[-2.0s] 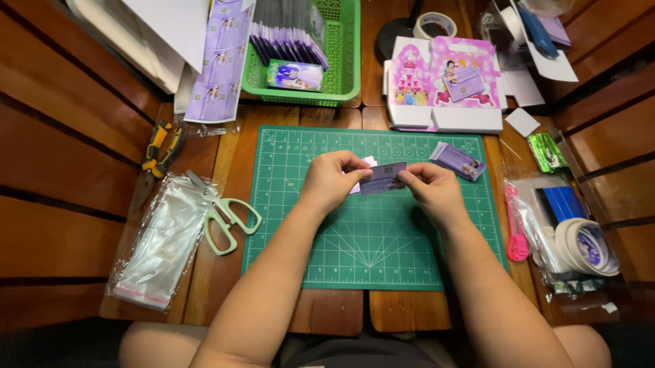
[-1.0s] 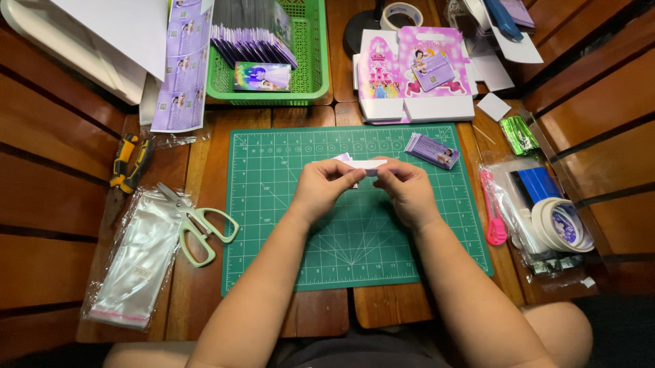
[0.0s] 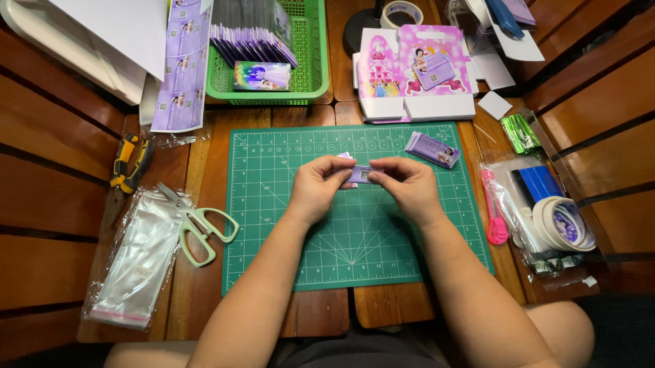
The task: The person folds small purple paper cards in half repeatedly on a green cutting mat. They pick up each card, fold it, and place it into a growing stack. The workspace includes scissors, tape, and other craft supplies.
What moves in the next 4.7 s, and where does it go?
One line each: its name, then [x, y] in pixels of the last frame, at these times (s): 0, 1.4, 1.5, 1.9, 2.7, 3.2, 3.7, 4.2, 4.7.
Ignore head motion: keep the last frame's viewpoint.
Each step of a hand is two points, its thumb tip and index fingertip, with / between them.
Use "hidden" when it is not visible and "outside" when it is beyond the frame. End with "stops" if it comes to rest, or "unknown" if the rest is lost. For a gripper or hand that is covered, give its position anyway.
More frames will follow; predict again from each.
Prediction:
small purple printed card: [359, 175] [386, 185] [387, 186] [383, 187] [384, 190] [394, 189] [391, 191] [388, 191] [390, 182]
left hand: [352, 170]/[355, 160] [378, 184]/[379, 179] [381, 184]/[380, 180] [380, 187]/[383, 179] [376, 196]/[383, 184] [389, 190]/[384, 185] [377, 197]/[384, 185] [380, 191]/[373, 185] [376, 176]/[371, 183]
right hand: [370, 174]/[373, 161] [399, 183]/[399, 175] [400, 184]/[398, 176] [399, 185]/[397, 179] [396, 192]/[398, 181] [407, 195]/[399, 183] [409, 194]/[397, 182] [403, 200]/[396, 181] [391, 192]/[391, 185]

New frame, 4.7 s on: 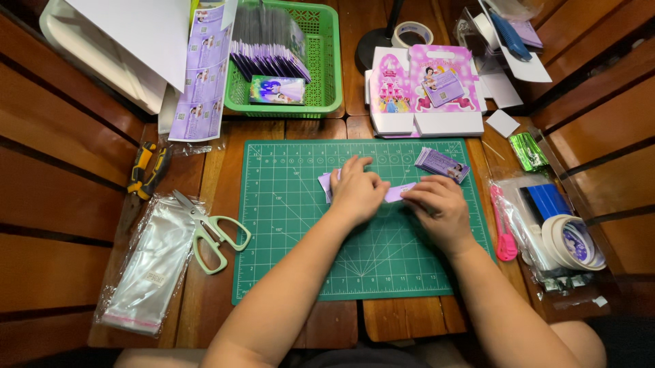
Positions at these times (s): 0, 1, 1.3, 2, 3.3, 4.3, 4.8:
small purple printed card: [400, 192] [446, 165] stops
small purple printed card: [329, 183] [341, 182] [342, 180] [347, 175] [371, 172] [374, 181] [376, 179]
left hand: [386, 186]/[381, 193] [341, 198]/[325, 171] [340, 195]/[330, 171] [341, 169]/[339, 155] [377, 183]/[375, 176] [370, 178]/[369, 168] [369, 174]/[367, 166]
right hand: [401, 203]/[402, 196] [390, 179]/[389, 170] [374, 183]/[375, 172] [362, 176]/[361, 154] [378, 187]/[381, 175] [384, 177]/[388, 167] [383, 179]/[389, 162]

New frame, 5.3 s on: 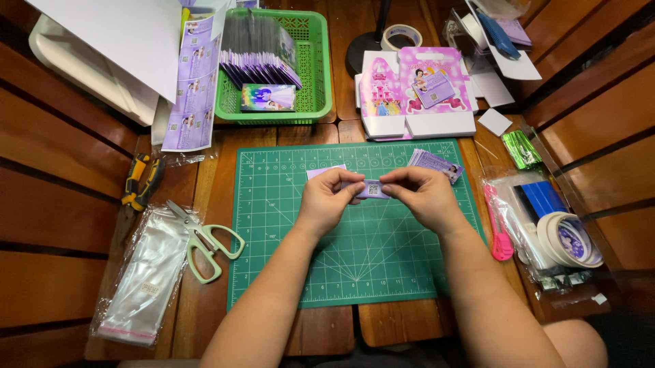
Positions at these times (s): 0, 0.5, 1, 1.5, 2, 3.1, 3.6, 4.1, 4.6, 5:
small purple printed card: [368, 189] [397, 204] [399, 205] [396, 206] [398, 207] [395, 207] [411, 203] [438, 163] stops
small purple printed card: [326, 172] [326, 172] [326, 172] [326, 172] [326, 172] [326, 172] [326, 172] [327, 182] [327, 182] [339, 180]
left hand: [365, 184]/[363, 176] [388, 202]/[390, 196] [390, 205]/[388, 200] [393, 213]/[396, 200] [390, 212]/[396, 200] [381, 216]/[380, 197] [398, 201]/[391, 204] [325, 196]/[314, 170] [322, 185]/[312, 168] [328, 179]/[326, 164]
right hand: [380, 187]/[381, 177] [411, 202]/[409, 193] [410, 205]/[405, 198] [400, 209]/[406, 203] [415, 213]/[407, 203] [418, 215]/[406, 202] [411, 215]/[412, 206] [449, 158]/[450, 154] [430, 163]/[432, 155] [361, 185]/[365, 162]

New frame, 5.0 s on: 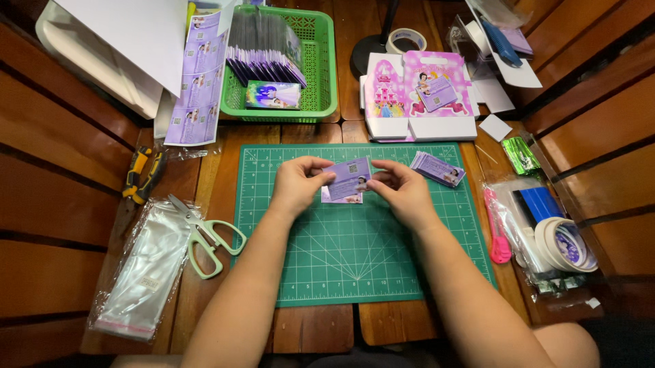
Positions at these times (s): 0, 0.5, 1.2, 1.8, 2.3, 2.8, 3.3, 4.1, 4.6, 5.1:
small purple printed card: [348, 178] [361, 176] [366, 176] [373, 178] [375, 182] [376, 184] [371, 185] [369, 193] stops
small purple printed card: hidden [346, 183] [355, 175] [337, 185] [322, 178] stops
left hand: [334, 177]/[332, 162] [357, 185]/[353, 155] [365, 185]/[356, 157] [339, 177]/[331, 167] [375, 197]/[368, 161] [377, 201]/[372, 183] [372, 196]/[360, 160] [368, 192]/[368, 179] stops
right hand: [366, 184]/[371, 162] [375, 182]/[377, 164] [367, 186]/[376, 166] [382, 178]/[384, 176] [383, 190]/[385, 175] [377, 200]/[385, 181] [379, 192]/[386, 171] [377, 191]/[382, 177] [380, 190]/[382, 178] [384, 195]/[384, 182]

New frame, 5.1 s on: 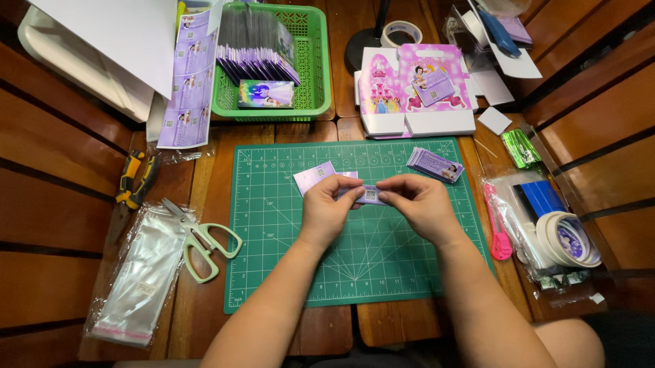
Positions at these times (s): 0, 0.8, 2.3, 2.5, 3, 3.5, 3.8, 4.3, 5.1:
small purple printed card: [365, 194] [397, 197] [400, 198] [403, 198] [398, 200] [401, 194] [405, 190] [437, 163] [438, 166]
left hand: [364, 188]/[361, 180] [393, 196]/[393, 189] [389, 204]/[391, 193] [401, 199]/[394, 192] [381, 205]/[391, 194] [388, 185]/[380, 190] [388, 181]/[384, 190] [310, 193]/[290, 169] [306, 198]/[293, 180]
right hand: [379, 195]/[379, 182] [411, 195]/[409, 187] [417, 204]/[406, 192] [416, 205]/[406, 192] [416, 206]/[405, 193] [410, 207]/[409, 187] [407, 198]/[408, 192] [449, 156]/[451, 153] [383, 176]/[384, 170]

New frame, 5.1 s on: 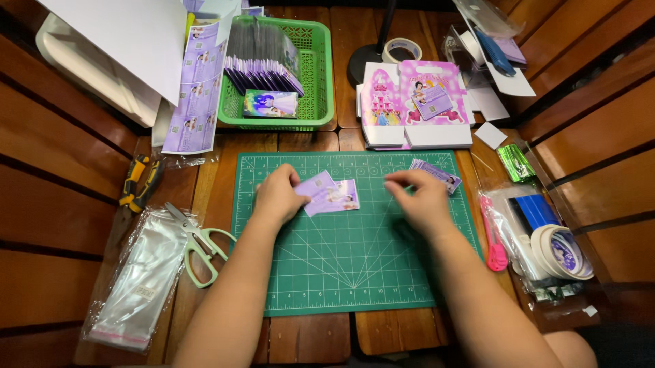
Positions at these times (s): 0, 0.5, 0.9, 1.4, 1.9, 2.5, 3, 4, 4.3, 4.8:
small purple printed card: [315, 191] [358, 190] [366, 185] [368, 183] [365, 193] [365, 194] [370, 197] [396, 211] stops
left hand: [308, 205]/[296, 186] [346, 182]/[340, 167] [369, 191]/[366, 177] [373, 194]/[366, 188] [370, 195]/[363, 182] [370, 192]/[363, 181] [370, 192]/[365, 184] [389, 209]/[389, 204] [388, 211]/[386, 205] [392, 216]/[391, 207]
right hand: [385, 184]/[386, 178] [371, 187]/[371, 186] [379, 192]/[378, 181] [380, 194]/[381, 188] [373, 192]/[378, 179] [379, 191]/[383, 178] [382, 199]/[384, 184] [410, 209]/[408, 201] [407, 209]/[405, 198] [398, 212]/[403, 203]

